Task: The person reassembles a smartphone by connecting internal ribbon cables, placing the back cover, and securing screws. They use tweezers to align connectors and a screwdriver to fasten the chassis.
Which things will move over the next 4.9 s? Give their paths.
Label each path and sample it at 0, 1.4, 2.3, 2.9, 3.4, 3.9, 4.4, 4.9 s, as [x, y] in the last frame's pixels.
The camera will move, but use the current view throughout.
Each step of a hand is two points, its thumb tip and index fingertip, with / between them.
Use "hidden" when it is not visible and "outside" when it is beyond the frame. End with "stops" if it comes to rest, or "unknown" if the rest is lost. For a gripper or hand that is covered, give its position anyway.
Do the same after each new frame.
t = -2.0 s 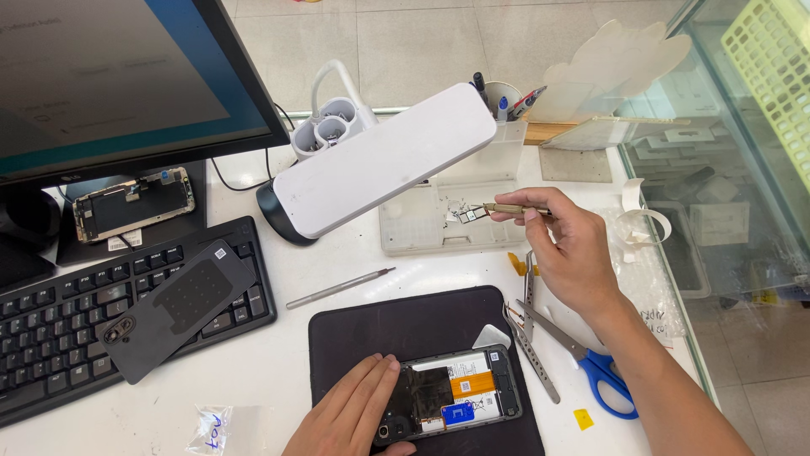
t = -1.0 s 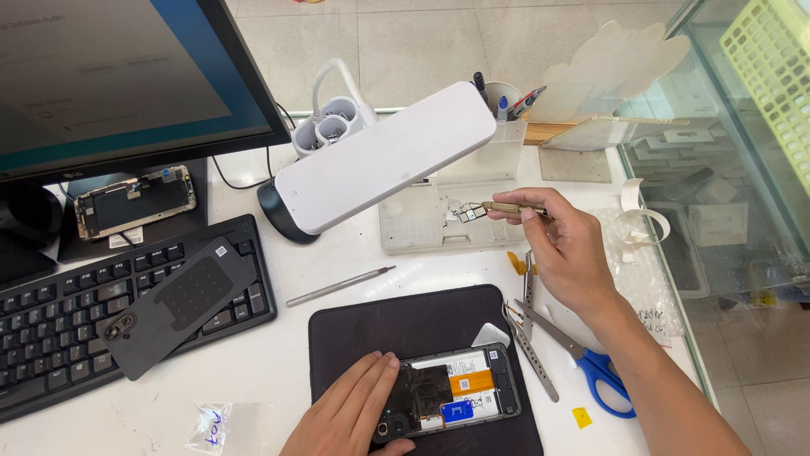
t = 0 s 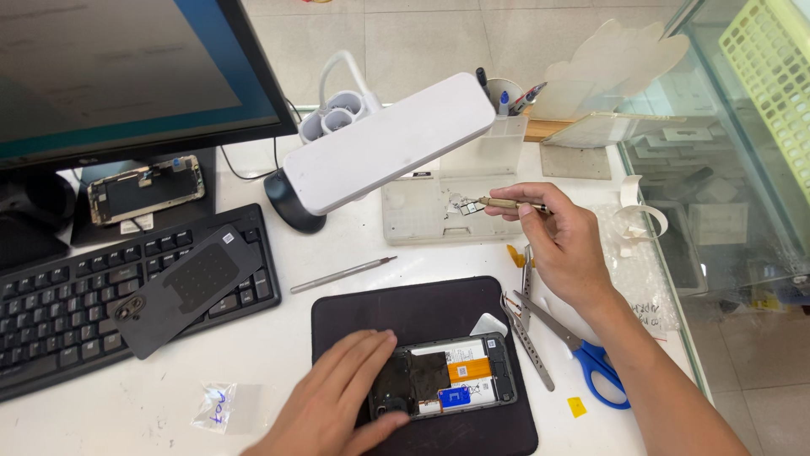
gold precision screwdriver: [509, 204] [515, 208] [508, 202] [468, 284] [460, 292] [520, 242] [523, 213] [497, 209]
left hand: [405, 420]/[389, 337] [390, 318]/[396, 294] [388, 318]/[393, 296] [411, 319]/[409, 300] [414, 319]/[413, 313] [418, 333]/[414, 323] [412, 324]/[409, 309] [403, 321]/[404, 307]
right hand: [519, 205]/[501, 194] [523, 210]/[511, 197] [520, 203]/[504, 191] [485, 271]/[465, 265] [476, 281]/[454, 275] [534, 231]/[519, 221] [533, 214]/[521, 197] [508, 217]/[491, 202]

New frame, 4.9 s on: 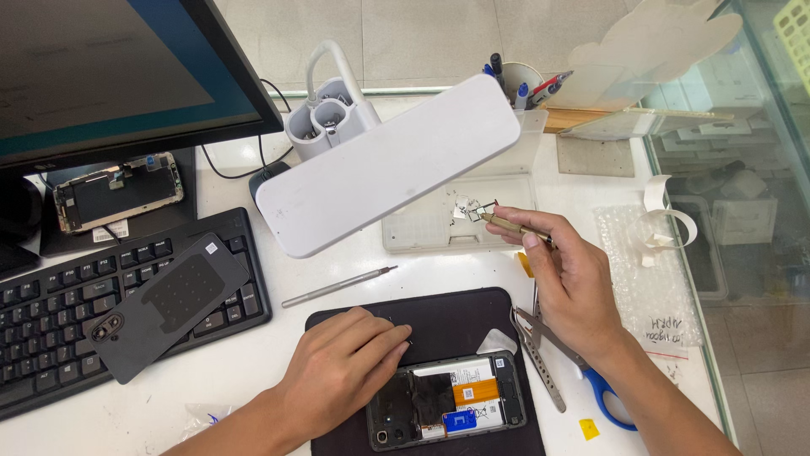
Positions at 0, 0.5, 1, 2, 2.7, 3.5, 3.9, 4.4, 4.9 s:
gold precision screwdriver: [511, 227] [513, 238] [478, 309] [486, 333] [492, 318] [534, 253] [532, 207] [520, 214] [521, 211]
left hand: [401, 349]/[403, 334] [402, 338]/[403, 319] [419, 334]/[411, 314] [415, 348]/[419, 334] [401, 341]/[405, 321] [364, 327]/[373, 297] [382, 350]/[386, 315] [385, 344]/[392, 317] [385, 347]/[390, 320]
right hand: [524, 237]/[504, 217] [532, 243]/[510, 226] [501, 305]/[476, 287] [509, 328]/[483, 314] [514, 312]/[493, 295] [533, 256]/[541, 223] [540, 217]/[531, 195] [526, 225]/[511, 203] [531, 220]/[513, 203]

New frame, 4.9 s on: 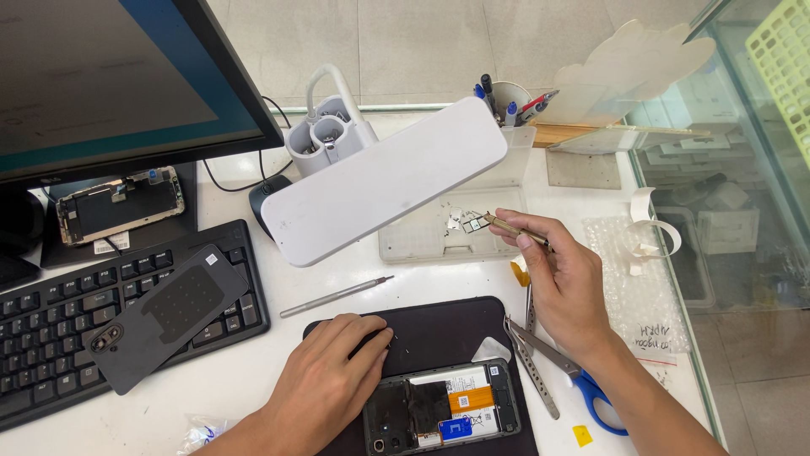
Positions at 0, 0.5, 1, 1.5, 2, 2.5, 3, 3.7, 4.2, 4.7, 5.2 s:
gold precision screwdriver: [511, 229] [535, 228] [598, 221] [605, 224] [602, 222] [588, 217] [586, 215] [598, 214] [599, 217] [599, 220] [590, 224]
left hand: [381, 363]/[386, 336] [426, 298]/[455, 261] [468, 221]/[468, 222] [453, 222]/[461, 224] [461, 211]/[465, 213] [427, 324]/[425, 314] [432, 260]/[440, 246] [450, 216]/[453, 220] [449, 221]/[452, 223] [457, 211]/[462, 212] [432, 302]/[439, 292]
right hand: [521, 238]/[503, 221] [546, 235]/[531, 216] [609, 225]/[591, 204] [616, 227]/[599, 206] [613, 228]/[597, 206] [600, 223]/[588, 201] [596, 219]/[585, 199] [612, 219]/[598, 196] [611, 222]/[597, 199] [612, 225]/[597, 200] [599, 229]/[587, 207]

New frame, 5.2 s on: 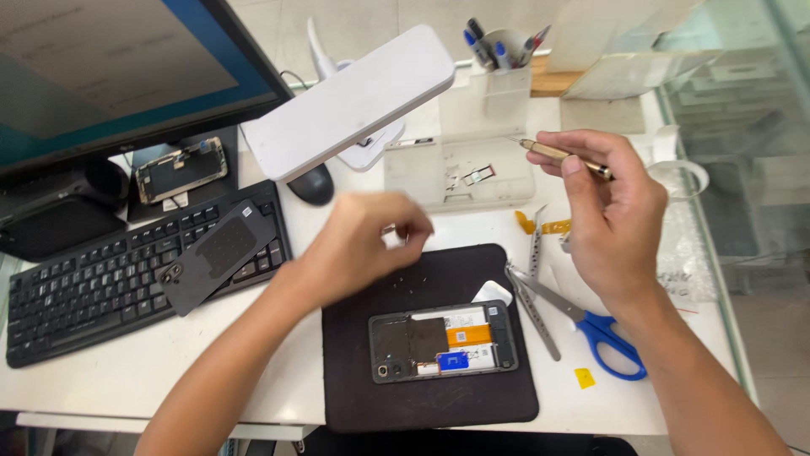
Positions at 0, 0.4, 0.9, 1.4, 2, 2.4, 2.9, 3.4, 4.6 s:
gold precision screwdriver: [559, 156] [497, 197] [471, 246] [516, 159] [464, 169] [462, 173] [460, 176] [460, 172] [456, 261]
left hand: [418, 243]/[424, 233] [391, 283]/[404, 270] [365, 279]/[371, 265] [380, 294]/[385, 268] [381, 289]/[386, 269] [379, 291]/[384, 269] [381, 291]/[386, 271] [377, 288]/[382, 269] [377, 285]/[379, 268]
right hand: [567, 160]/[557, 141] [505, 197]/[495, 181] [467, 254]/[476, 204] [503, 178]/[497, 149] [450, 176]/[453, 173] [460, 181]/[456, 170] [461, 183]/[455, 170] [460, 183]/[456, 173] [455, 270]/[447, 257]

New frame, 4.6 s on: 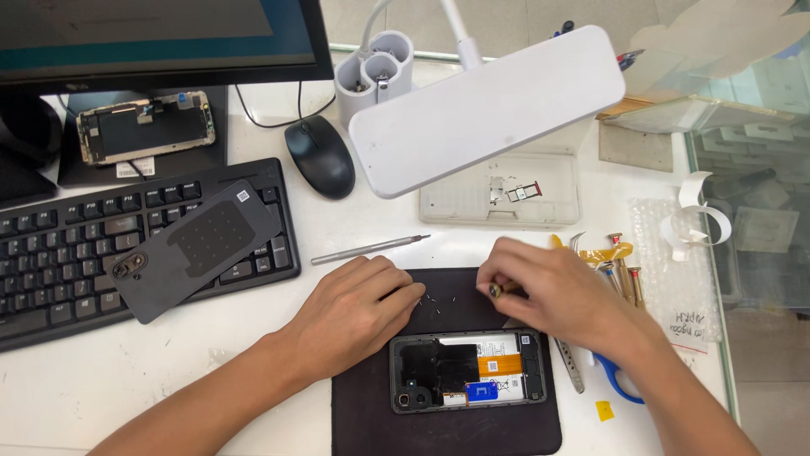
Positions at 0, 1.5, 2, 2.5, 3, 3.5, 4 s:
gold precision screwdriver: [497, 290] [509, 186] [506, 296] [522, 203] [514, 204] [531, 224] [535, 269]
right hand: [494, 299]/[487, 284] [502, 193]/[501, 184] [496, 303]/[484, 290] [515, 206]/[512, 198] [510, 211]/[505, 201] [519, 232]/[517, 223] [514, 270]/[506, 259]

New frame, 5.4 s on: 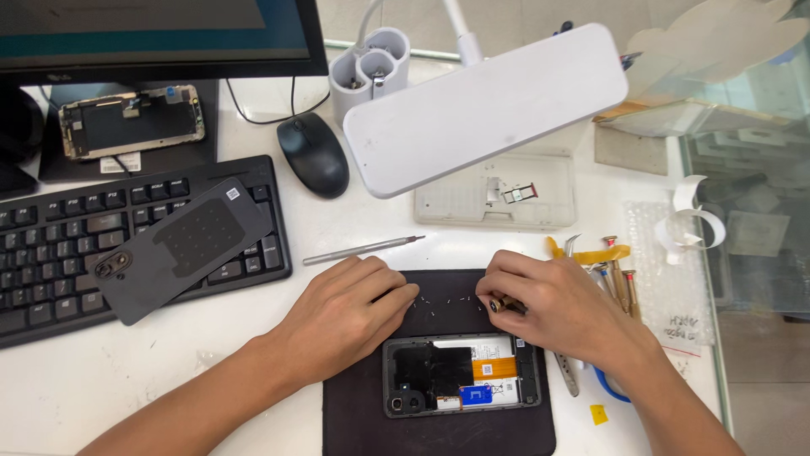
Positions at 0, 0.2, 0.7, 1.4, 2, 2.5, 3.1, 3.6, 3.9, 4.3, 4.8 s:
gold precision screwdriver: [500, 304] [500, 301] [503, 304] [505, 312] [510, 280] [462, 280] [458, 284] [458, 280] [458, 297] [436, 325] [431, 325]
left hand: [404, 314]/[409, 293] [402, 322]/[413, 299] [398, 327]/[414, 301] [385, 325]/[406, 301] [380, 378]/[384, 315] [377, 379]/[373, 354] [377, 374]/[376, 353] [378, 372]/[377, 351] [382, 378]/[375, 351] [406, 438]/[377, 333] [404, 439]/[377, 331]
right hand: [491, 310]/[487, 297] [493, 311]/[477, 291] [497, 312]/[484, 296] [498, 321]/[479, 296] [529, 260]/[499, 262] [446, 293]/[463, 243] [447, 296]/[462, 247] [448, 291]/[462, 243] [445, 312]/[463, 258] [427, 341]/[439, 284] [422, 339]/[431, 286]

